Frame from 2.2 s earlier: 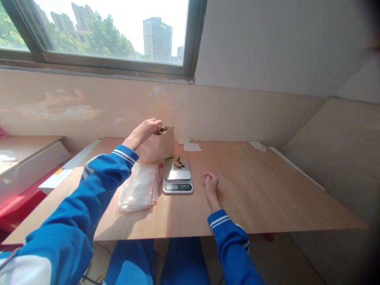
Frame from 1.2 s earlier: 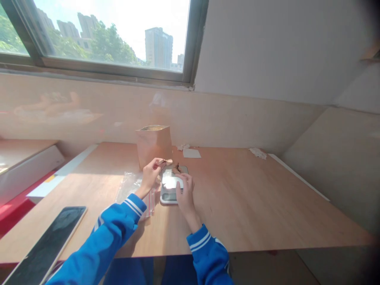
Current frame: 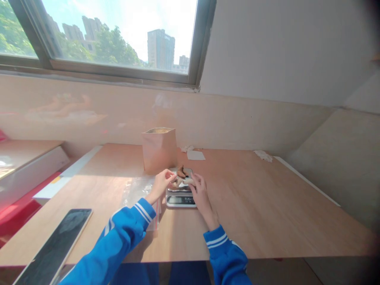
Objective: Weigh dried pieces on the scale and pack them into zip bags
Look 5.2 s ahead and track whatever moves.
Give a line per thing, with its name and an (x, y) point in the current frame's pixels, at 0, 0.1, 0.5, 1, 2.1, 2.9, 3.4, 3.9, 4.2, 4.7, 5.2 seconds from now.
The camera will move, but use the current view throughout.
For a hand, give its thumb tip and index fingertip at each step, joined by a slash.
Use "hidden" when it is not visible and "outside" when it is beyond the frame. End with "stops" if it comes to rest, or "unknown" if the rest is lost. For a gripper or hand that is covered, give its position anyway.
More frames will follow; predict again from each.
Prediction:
clear zip bag with red seal: hidden hidden hidden hidden (167, 185) (156, 183) (157, 177) (157, 181) (156, 181) (156, 181) (154, 178)
bunch of pale dried slices: (180, 183) (181, 182) (184, 183) (184, 183) (184, 183) (184, 182) (166, 177) (156, 182) (155, 187) stops
left hand: (177, 175)/(175, 177) (177, 176)/(175, 177) (167, 177)/(169, 179) unknown
right hand: (193, 184)/(190, 174) (192, 185)/(191, 173) (202, 185)/(200, 175) (204, 187)/(199, 182) (180, 186)/(182, 197) (191, 185)/(191, 179) (163, 180)/(164, 175) (156, 177)/(155, 176) (173, 176)/(170, 174) (169, 176)/(170, 172) unknown

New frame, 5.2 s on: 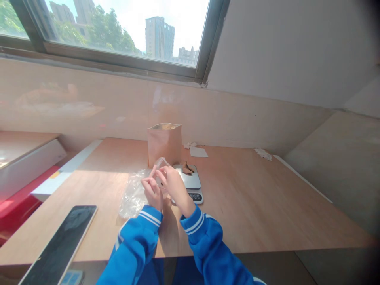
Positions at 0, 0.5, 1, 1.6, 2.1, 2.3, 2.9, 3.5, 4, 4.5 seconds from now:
clear zip bag with red seal: (161, 176) (161, 179) (161, 180) (161, 181) (180, 186) (191, 192) (191, 203) (189, 207) (190, 207) (192, 208)
bunch of pale dried slices: (162, 184) (161, 183) (161, 183) (170, 188) (180, 192) (188, 199) (193, 206) (192, 213) stops
dark-edged brown dried pieces: (188, 169) (185, 170) (167, 168) (159, 173) hidden hidden hidden hidden hidden hidden
left hand: (152, 179)/(154, 182) (149, 178)/(152, 180) (151, 178)/(153, 179) (150, 177)/(152, 181) (172, 191)/(176, 189) (171, 191)/(164, 184) (175, 193)/(178, 190) (170, 194)/(169, 196) (174, 196)/(173, 193) (172, 197)/(170, 196)

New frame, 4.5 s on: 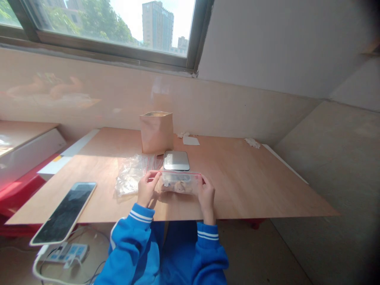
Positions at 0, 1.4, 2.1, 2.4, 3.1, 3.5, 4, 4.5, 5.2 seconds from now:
left hand: (161, 173)/(161, 174) (163, 175)/(163, 174) (166, 177)/(164, 177) (168, 178)/(169, 177) (167, 177)/(167, 176) (167, 177)/(167, 176) (168, 177)/(167, 178) (169, 178)/(169, 178) (174, 180)/(174, 180)
right hand: (200, 177)/(195, 176) (192, 177)/(190, 177) (191, 177)/(190, 177) (187, 178)/(185, 178) (189, 178)/(186, 178) (187, 178)/(186, 177) (186, 178)/(185, 178) (183, 178)/(183, 178) (181, 179)/(181, 180)

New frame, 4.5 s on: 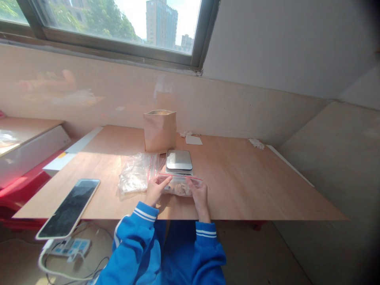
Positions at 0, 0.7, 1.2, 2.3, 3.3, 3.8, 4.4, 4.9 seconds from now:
clear zip bag with red seal: (179, 185) (180, 186) (179, 187) (178, 186) (177, 186) (176, 186) (185, 185) (212, 173)
bunch of pale dried slices: (180, 189) (181, 190) (180, 191) (178, 190) (178, 190) (178, 190) (188, 188) (211, 175)
left hand: (172, 177)/(171, 177) (177, 179)/(176, 179) (177, 180)/(176, 180) (173, 178)/(172, 176) (174, 178)/(173, 180) (165, 173)/(169, 181) (163, 167)/(176, 171) (144, 147)/(121, 137)
right hand: (186, 177)/(185, 177) (184, 179)/(183, 180) (181, 181)/(181, 181) (182, 179)/(182, 180) (180, 179)/(179, 181) (191, 175)/(181, 181) (214, 173)/(197, 181) (225, 165)/(233, 165)

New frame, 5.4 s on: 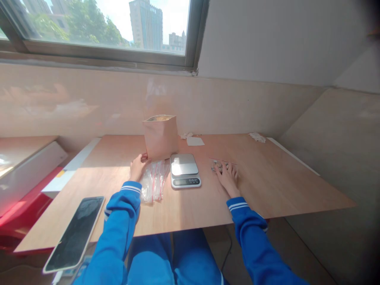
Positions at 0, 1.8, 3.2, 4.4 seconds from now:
brown paper pouch with red label: (161, 138) (167, 159) stops
left hand: (151, 159)/(148, 155) (151, 163)/(155, 152) (147, 165)/(153, 151) (148, 164)/(152, 153)
right hand: (218, 168)/(222, 161) (168, 164)/(166, 165) (201, 164)/(197, 162) (164, 164)/(161, 155)

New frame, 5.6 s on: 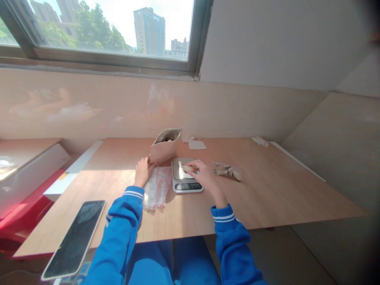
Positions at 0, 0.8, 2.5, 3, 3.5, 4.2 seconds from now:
brown paper pouch with red label: (164, 148) (161, 147) (160, 156) (164, 161) (164, 162) (164, 159)
left hand: (154, 163)/(150, 160) (150, 164)/(147, 160) (145, 166)/(147, 164) stops
right hand: (189, 170)/(187, 166) (196, 166)/(193, 159) (172, 153)/(166, 155) unknown

